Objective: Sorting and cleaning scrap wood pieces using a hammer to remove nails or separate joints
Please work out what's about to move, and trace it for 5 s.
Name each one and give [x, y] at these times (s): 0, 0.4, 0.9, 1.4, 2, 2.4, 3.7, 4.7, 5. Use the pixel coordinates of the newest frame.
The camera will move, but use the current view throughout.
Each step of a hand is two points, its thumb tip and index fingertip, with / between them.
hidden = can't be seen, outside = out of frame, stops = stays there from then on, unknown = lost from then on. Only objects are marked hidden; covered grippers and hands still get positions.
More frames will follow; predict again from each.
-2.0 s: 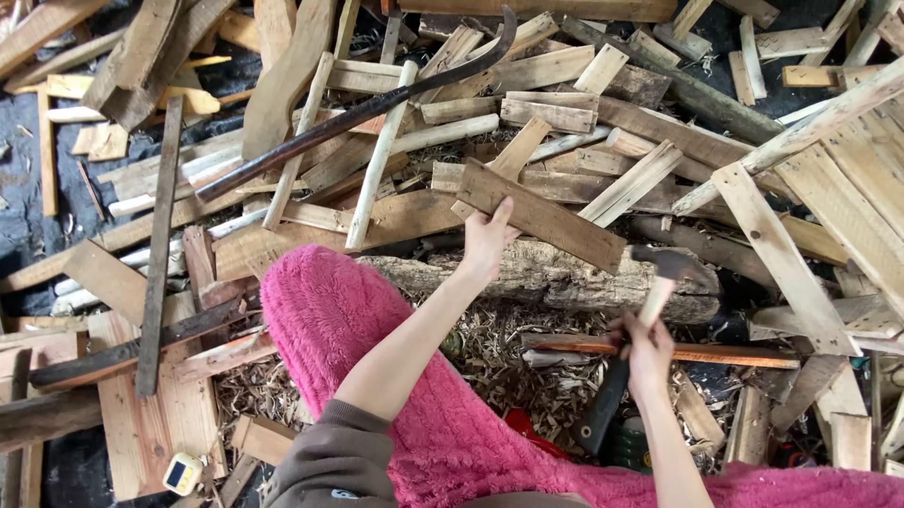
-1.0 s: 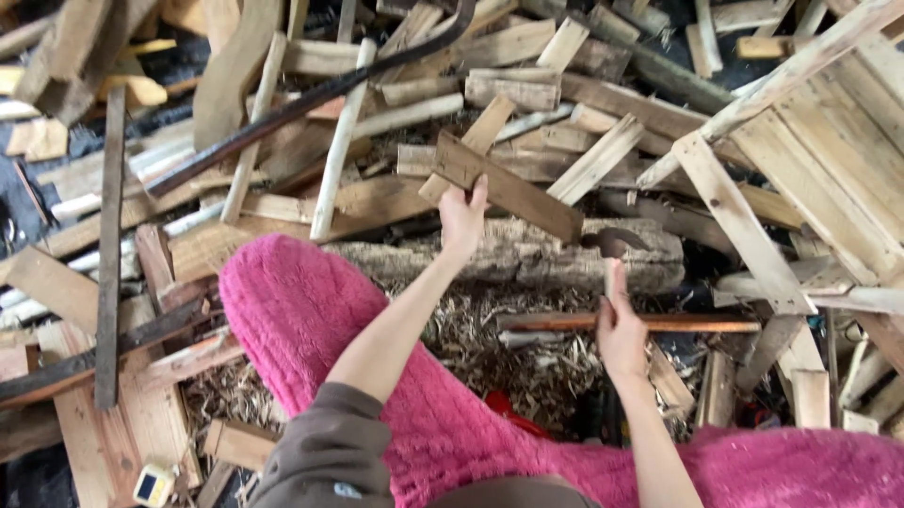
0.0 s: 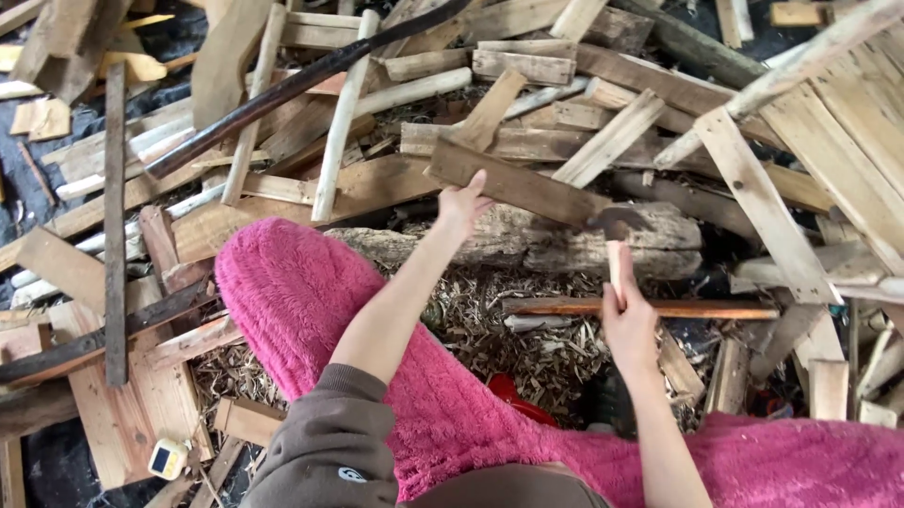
brown wooden plank: [516, 185] [517, 188] [516, 180] [537, 154] [553, 176] [537, 191] [492, 223] [580, 244] [613, 242]
claw hammer: [621, 303] [653, 289] [643, 285] [632, 314] [623, 297] stops
left hand: [481, 168]/[465, 183] [479, 171]/[467, 185] [480, 167]/[472, 173] [473, 124]/[459, 142] [474, 122]/[466, 129] [508, 144]/[507, 140] [437, 116]/[471, 143] [562, 176]/[605, 217] [580, 268]/[565, 252]
right hand: [609, 287]/[621, 252] [651, 276]/[683, 241] [637, 263]/[647, 237] [626, 282]/[645, 272] [692, 259]/[631, 264] [578, 315]/[577, 299] [618, 310]/[592, 291] [551, 314]/[551, 290] [579, 294]/[577, 277]

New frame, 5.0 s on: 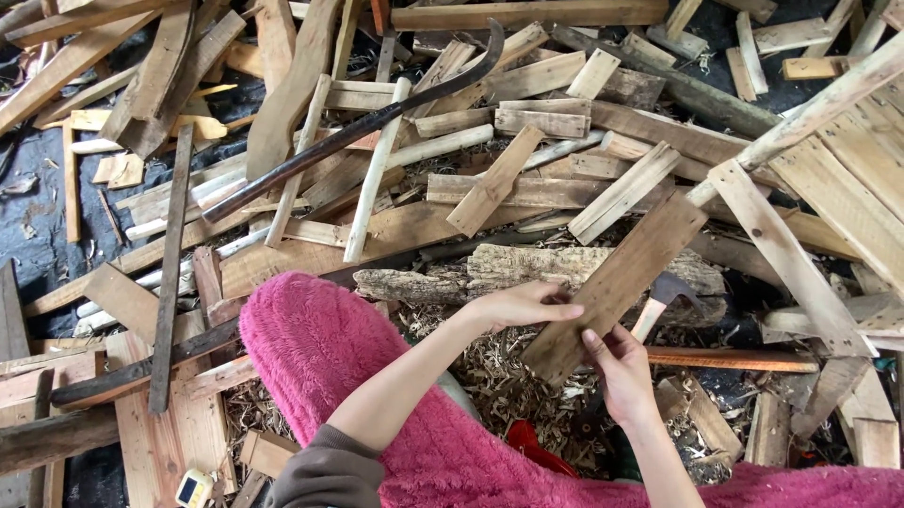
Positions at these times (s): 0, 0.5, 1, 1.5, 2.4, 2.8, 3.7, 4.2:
brown wooden plank: [617, 286] [629, 313] [532, 270] [537, 248] [530, 253] [534, 251] stops
claw hammer: [636, 336] [636, 336] [629, 349] [639, 355] [622, 345] [648, 338] [635, 338] [648, 347]
left hand: [580, 312]/[571, 298] [563, 322]/[564, 308] [481, 266]/[481, 260] [488, 219]/[478, 218] [498, 231]/[478, 234] [500, 231]/[479, 235] [495, 231]/[469, 213] [476, 220]/[459, 213]
right hand: [589, 339]/[586, 322] [606, 326]/[597, 329] [609, 340]/[621, 351] [639, 326]/[637, 325] [634, 318]/[636, 308] [655, 318]/[675, 293] [653, 316]/[666, 298] [659, 319]/[654, 325]

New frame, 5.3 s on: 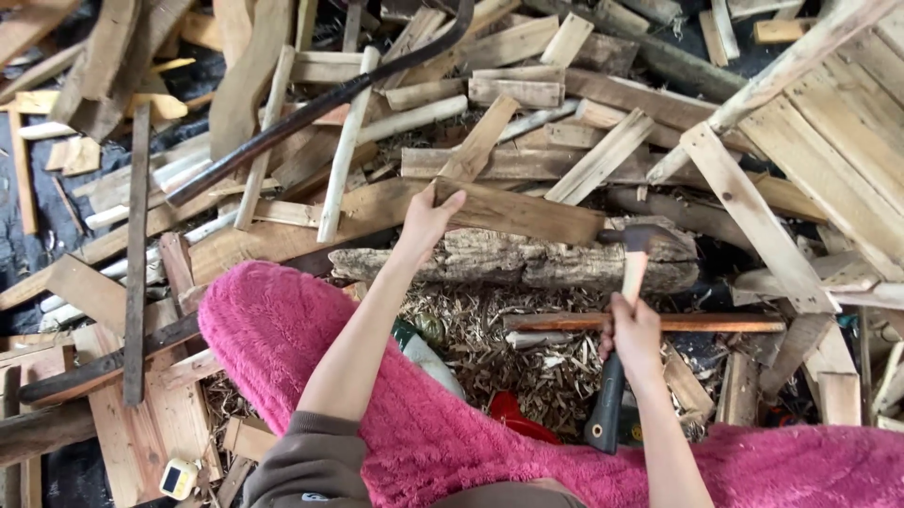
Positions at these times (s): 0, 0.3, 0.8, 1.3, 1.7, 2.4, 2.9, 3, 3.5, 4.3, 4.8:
brown wooden plank: [518, 212] [547, 237] [529, 219] [529, 223] [519, 212] [508, 220] [518, 217] [517, 218] [518, 214] [482, 160] [618, 199]
claw hammer: [623, 332] [654, 328] [617, 338] [623, 330] [627, 341] [654, 324] [646, 319] [649, 318] [666, 300] [602, 306] [564, 348]
left hand: [461, 195]/[449, 183] [492, 214]/[510, 217] [493, 215]/[504, 222] [492, 211]/[502, 222] [493, 263]/[499, 179] [435, 190]/[434, 185] [448, 186]/[446, 183] [448, 185]/[445, 182] [455, 188]/[453, 184] [391, 117]/[409, 115] [595, 247]/[636, 242]
right hand: [619, 294]/[611, 309] [658, 293]/[649, 307] [610, 304]/[605, 323] [609, 302]/[604, 325] [613, 309]/[609, 330] [648, 295]/[632, 309] [641, 296]/[626, 315] [638, 297]/[623, 313] [671, 282]/[642, 290] [591, 272]/[589, 282] [712, 284]/[639, 238]

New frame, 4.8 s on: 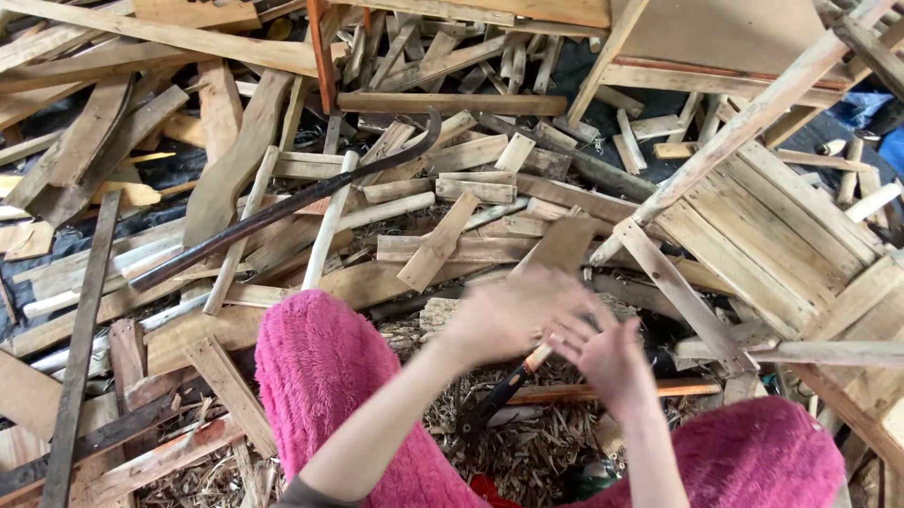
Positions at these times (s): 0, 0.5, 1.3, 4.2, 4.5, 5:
brown wooden plank: [558, 257] [638, 281] [612, 292] outside outside outside
left hand: [546, 295]/[575, 289] [612, 430]/[635, 378] [575, 308]/[574, 291] [503, 363]/[502, 343] stops
right hand: [634, 317]/[579, 291] [620, 341]/[618, 318] [590, 347]/[591, 320] outside outside outside

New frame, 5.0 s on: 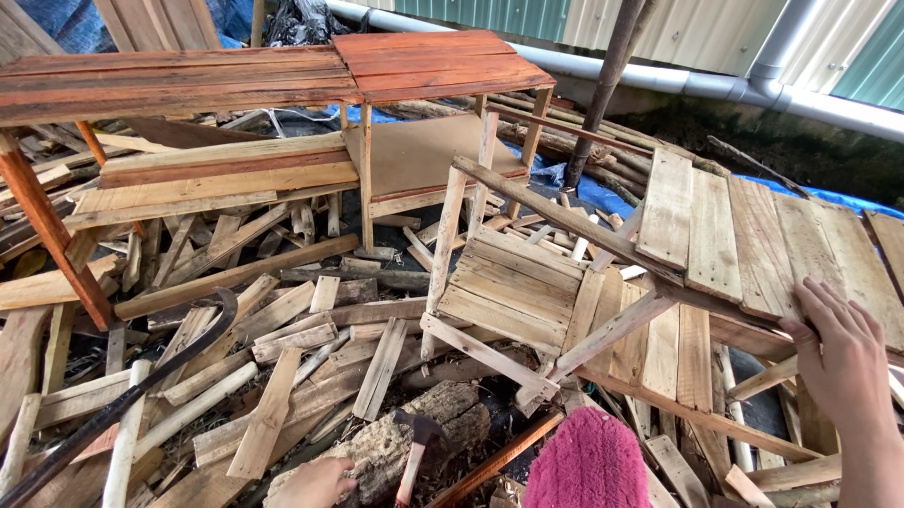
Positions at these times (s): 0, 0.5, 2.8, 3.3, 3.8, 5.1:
left hand: [355, 487]/[351, 469] [353, 483]/[350, 477] [358, 489]/[360, 467] [357, 490]/[357, 464] [358, 486]/[355, 462] [363, 468]/[363, 416]

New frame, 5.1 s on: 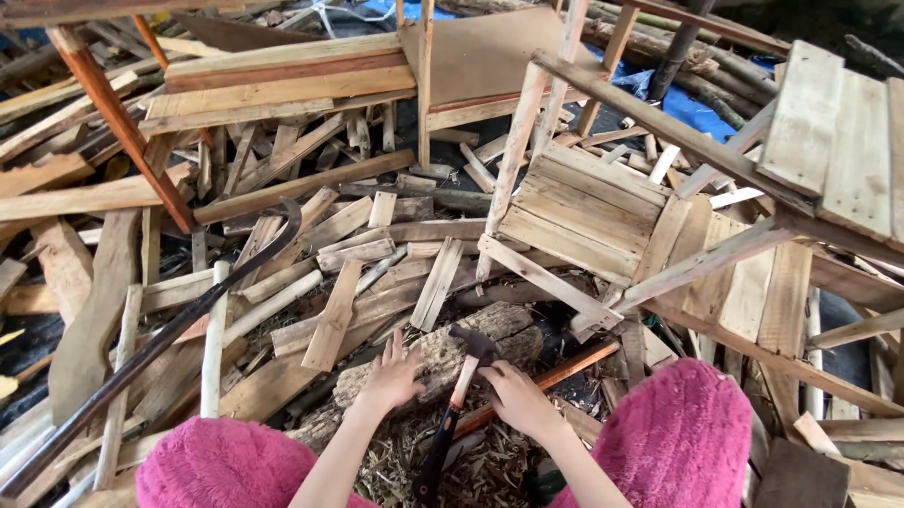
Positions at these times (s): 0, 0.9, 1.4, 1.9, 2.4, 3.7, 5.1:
short light tan board: [332, 313] [351, 295] [357, 301] [354, 293] [366, 312] stops
dark metal crowbar: [169, 332] [169, 332] [169, 332] [169, 332] [169, 332] [139, 325] [185, 287]
ladder-like frame with white poles: [167, 374] [167, 374] [167, 374] [167, 374] [167, 374] [129, 352] [147, 330]
left hand: [419, 390]/[420, 342] [358, 338]/[316, 302] [350, 335]/[309, 301] [309, 302]/[296, 309] [296, 349]/[269, 342] [253, 379]/[241, 364] [328, 218]/[331, 204]
right hand: [494, 396]/[483, 370] [470, 391]/[459, 359] [460, 383]/[451, 357] [456, 386]/[447, 362] [451, 393]/[440, 370] [446, 390]/[431, 365] [428, 395]/[422, 349]

